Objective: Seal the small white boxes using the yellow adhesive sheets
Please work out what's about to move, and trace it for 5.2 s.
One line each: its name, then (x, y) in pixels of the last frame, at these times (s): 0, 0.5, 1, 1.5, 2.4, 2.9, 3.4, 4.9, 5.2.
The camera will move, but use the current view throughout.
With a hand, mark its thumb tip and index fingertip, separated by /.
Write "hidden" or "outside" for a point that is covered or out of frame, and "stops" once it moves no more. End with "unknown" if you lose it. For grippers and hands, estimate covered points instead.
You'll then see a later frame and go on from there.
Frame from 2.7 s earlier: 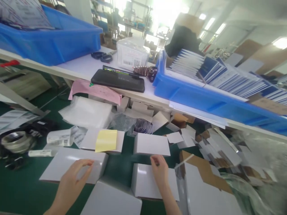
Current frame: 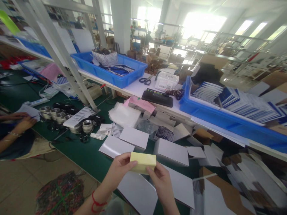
yellow adhesive sheet: (143, 162) (148, 167) (147, 165) (144, 160) (143, 144) stops
left hand: (137, 161)/(139, 159) (138, 166)/(140, 171) (138, 161)/(139, 165) (140, 156)/(140, 162) (147, 140)/(145, 141) (167, 199)/(170, 186) (170, 194)/(170, 187) stops
right hand: (147, 166)/(145, 160) (154, 159)/(151, 158) (160, 163)/(159, 157) (148, 169)/(146, 171) (191, 195)/(192, 196) (192, 192)/(189, 192) (194, 198)/(189, 198) (173, 192)/(175, 193) (177, 194)/(181, 191)

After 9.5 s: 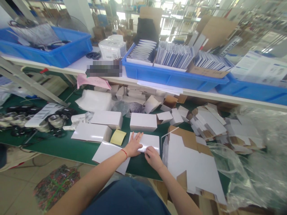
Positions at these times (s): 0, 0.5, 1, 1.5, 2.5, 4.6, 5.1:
left hand: (140, 153)/(139, 149) (139, 153)/(140, 149) (139, 153)/(139, 149) (139, 153)/(139, 149) (140, 152)/(140, 149) (115, 158)/(114, 163) (78, 157)/(79, 161)
right hand: (146, 152)/(145, 156) (145, 153)/(143, 155) (147, 153)/(145, 156) (146, 153)/(143, 155) (143, 151)/(143, 152) (131, 138)/(131, 134) (114, 132)/(115, 135)

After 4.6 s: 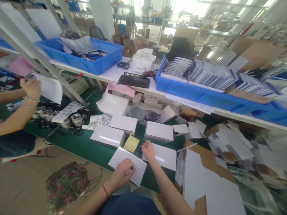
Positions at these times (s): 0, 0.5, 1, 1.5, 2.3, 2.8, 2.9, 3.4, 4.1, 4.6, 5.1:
yellow adhesive sheet: (131, 144) (131, 143) (125, 145) (128, 157) (131, 151) (127, 148) (125, 153) (127, 149) (134, 144) stops
left hand: (134, 168)/(132, 172) (101, 160)/(101, 165) (110, 145)/(116, 143) (107, 156)/(114, 157) (108, 155)/(110, 159) (111, 156)/(110, 160) (112, 157)/(111, 162) (115, 147)/(120, 152) (119, 169)/(116, 164) (115, 176)/(121, 164) (118, 176)/(119, 168)
right hand: (147, 147)/(147, 143) (131, 138)/(132, 141) (123, 156)/(122, 153) (131, 145)/(132, 147) (125, 148)/(123, 153) (123, 153)/(123, 147) (119, 156)/(118, 153) (120, 153)/(117, 157) (142, 164)/(144, 165) (134, 178)/(136, 180) (123, 181)/(126, 183)

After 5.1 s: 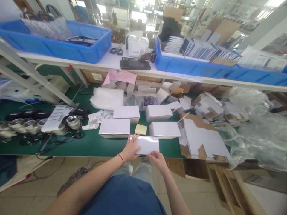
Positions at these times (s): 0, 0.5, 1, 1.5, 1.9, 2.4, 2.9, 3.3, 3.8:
right hand: (149, 154)/(151, 156) (150, 149)/(151, 151) (149, 151)/(151, 153) (145, 154)/(146, 154) (146, 153)/(146, 154) (145, 153)/(149, 150) (147, 153)/(146, 154) (146, 155)/(144, 158) (143, 154)/(142, 156)

